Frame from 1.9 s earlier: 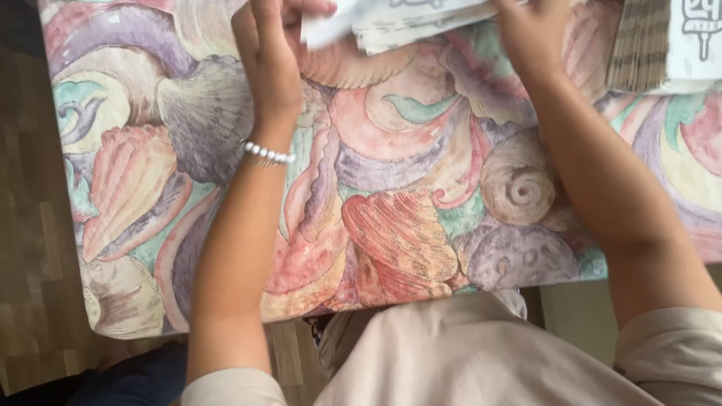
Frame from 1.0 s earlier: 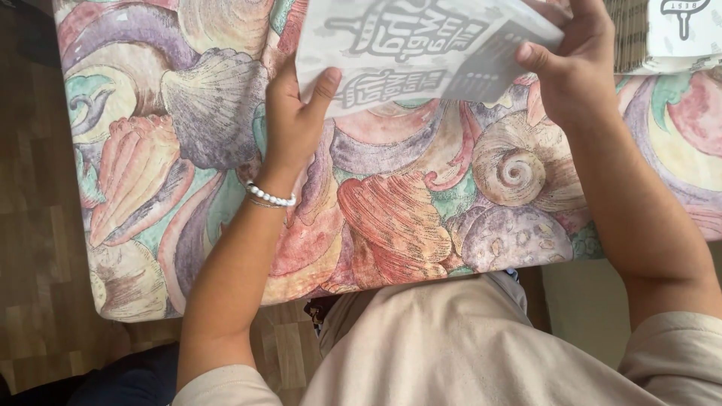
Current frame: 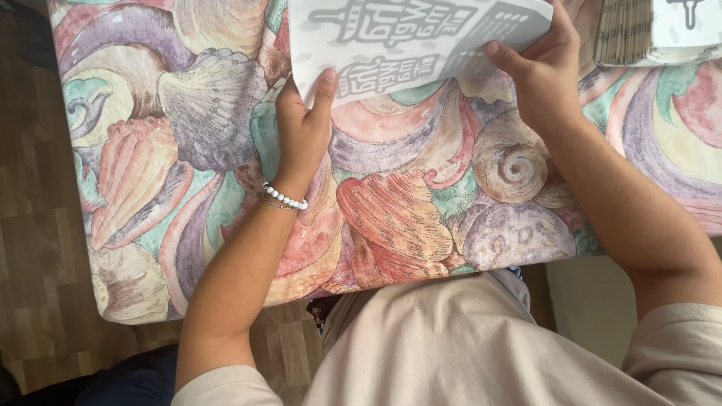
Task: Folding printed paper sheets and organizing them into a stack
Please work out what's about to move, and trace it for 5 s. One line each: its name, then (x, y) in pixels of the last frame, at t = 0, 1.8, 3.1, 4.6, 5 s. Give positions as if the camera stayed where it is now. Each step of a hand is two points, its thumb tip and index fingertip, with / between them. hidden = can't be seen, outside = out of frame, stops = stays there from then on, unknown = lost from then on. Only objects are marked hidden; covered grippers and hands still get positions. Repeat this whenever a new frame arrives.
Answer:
printed shawarma wrapper sheet: (412, 43) (410, 43) (427, 174) (428, 178) (428, 180)
left hand: (333, 76)/(333, 66) (336, 79)/(340, 63) (351, 122)/(357, 111) (345, 118)/(352, 124) (346, 125)/(346, 131)

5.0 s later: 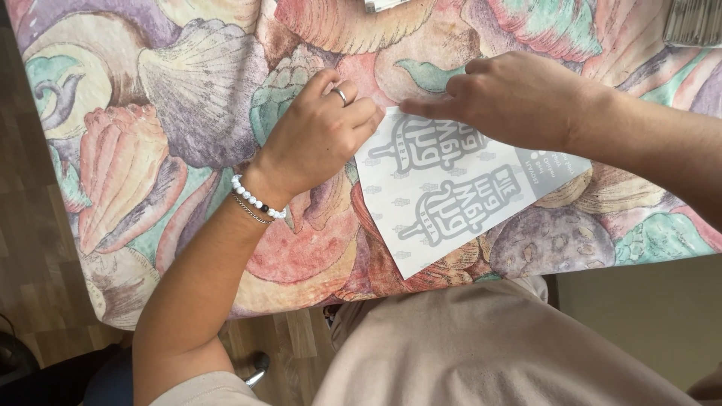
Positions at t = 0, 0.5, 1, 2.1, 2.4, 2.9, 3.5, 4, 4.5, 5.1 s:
printed shawarma wrapper sheet: (463, 180) (467, 182) (477, 176) (475, 181) (474, 180) (472, 176) (467, 177) (470, 181) (469, 175) (470, 172)
left hand: (369, 114)/(369, 121) (380, 127)/(399, 107) (388, 143)/(405, 105) (391, 136)/(439, 104) (393, 135)/(441, 104) (398, 136)/(443, 103) (401, 134)/(430, 100) (407, 130)/(435, 103) (400, 125)/(430, 106) (448, 132)/(436, 109)
right hand: (479, 93)/(402, 102) (472, 99)/(402, 103) (570, 78)/(510, 88) (559, 87)/(472, 95) (562, 89)/(486, 98) (609, 100)/(586, 103) (498, 113)/(492, 110) (459, 113)/(453, 116) (544, 96)/(538, 103) (586, 100)/(548, 104)

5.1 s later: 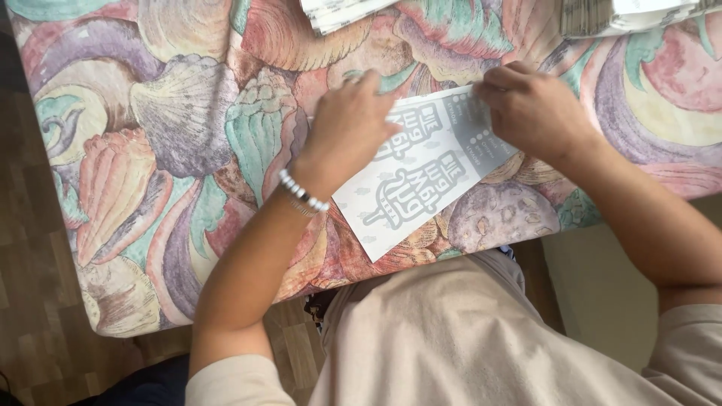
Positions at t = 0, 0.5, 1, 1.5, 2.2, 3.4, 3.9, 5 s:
printed shawarma wrapper sheet: (420, 164) (437, 128) (418, 75) (462, 131) (447, 129) (464, 133) (455, 138) (453, 143)
left hand: (396, 131)/(383, 113) (413, 109)/(402, 100) (366, 150)/(377, 119) (365, 156)/(350, 94) (351, 130)/(350, 115) (362, 185)/(369, 181) stops
right hand: (502, 92)/(475, 99) (551, 72)/(524, 5) (476, 93)/(480, 87) (454, 68)/(457, 83) (436, 73)/(440, 76) (421, 204)/(409, 194) (409, 180)/(402, 179) (395, 181)/(393, 176)

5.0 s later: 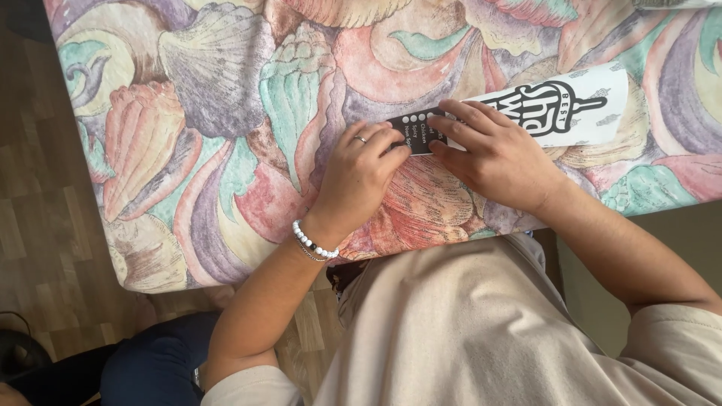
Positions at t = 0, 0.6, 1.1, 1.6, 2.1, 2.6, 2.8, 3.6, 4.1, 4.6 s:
left hand: (399, 155)/(408, 154) (396, 156)/(411, 152) (399, 154)/(409, 154) (404, 146)/(419, 145) (408, 151)/(428, 143) (409, 153)/(435, 147) (408, 155)/(433, 148) (414, 153)/(431, 150) stops
right hand: (438, 153)/(435, 148) (456, 153)/(448, 150) (473, 151)/(469, 148) (510, 152)/(499, 142) (464, 164)/(455, 154) (474, 154)/(466, 143) (486, 155)/(476, 145) (533, 145)/(526, 142) (526, 150)/(528, 144) (452, 106)/(450, 111)

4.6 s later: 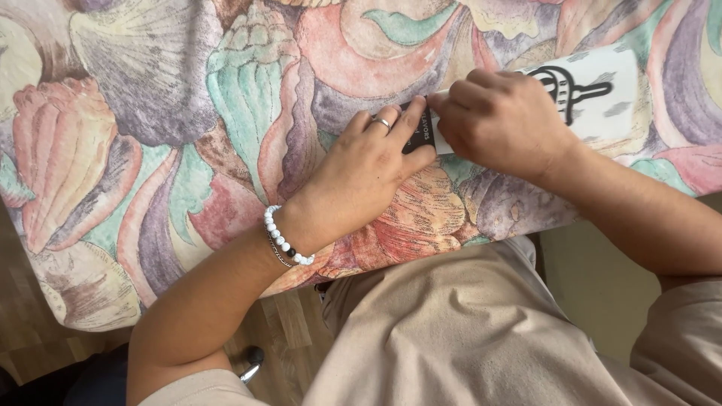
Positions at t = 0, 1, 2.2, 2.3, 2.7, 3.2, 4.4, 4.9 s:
printed shawarma wrapper sheet: (510, 111) (497, 108) (500, 105) (497, 112) (495, 110) (493, 107) (496, 109) (506, 108)
left hand: (399, 154)/(423, 152) (387, 166)/(450, 148) (409, 151)/(469, 139) (414, 148)/(464, 142) (409, 148)/(454, 137) (425, 148)/(459, 133) (397, 149)/(427, 118) (406, 150)/(426, 120)
right hand: (442, 99)/(439, 105) (536, 144)/(516, 143) (566, 142)/(546, 137) (571, 144)/(549, 138) (563, 145)/(550, 138) (511, 105)/(485, 83) (518, 117)/(457, 92) (617, 29)/(571, 43)

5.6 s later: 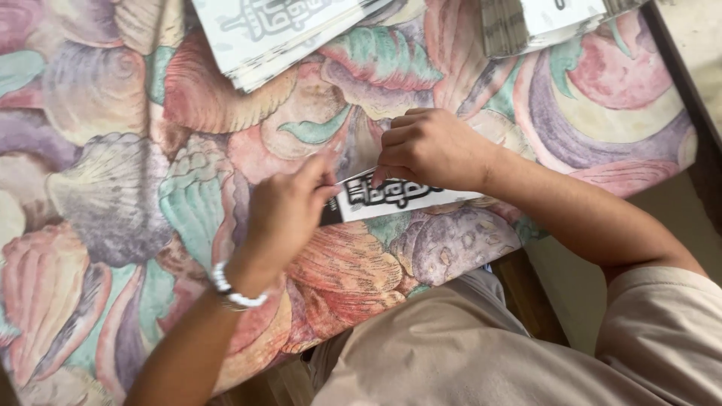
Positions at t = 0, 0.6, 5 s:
printed shawarma wrapper sheet: (406, 189) (361, 138) hidden
printed shawarma wrapper sheet: (276, 23) (276, 23) (246, 31)
left hand: (332, 193)/(328, 185) (314, 133)/(309, 133) (214, 21)/(183, 33)
right hand: (370, 181)/(392, 170) (360, 126)/(392, 122) (267, 19)/(277, 4)

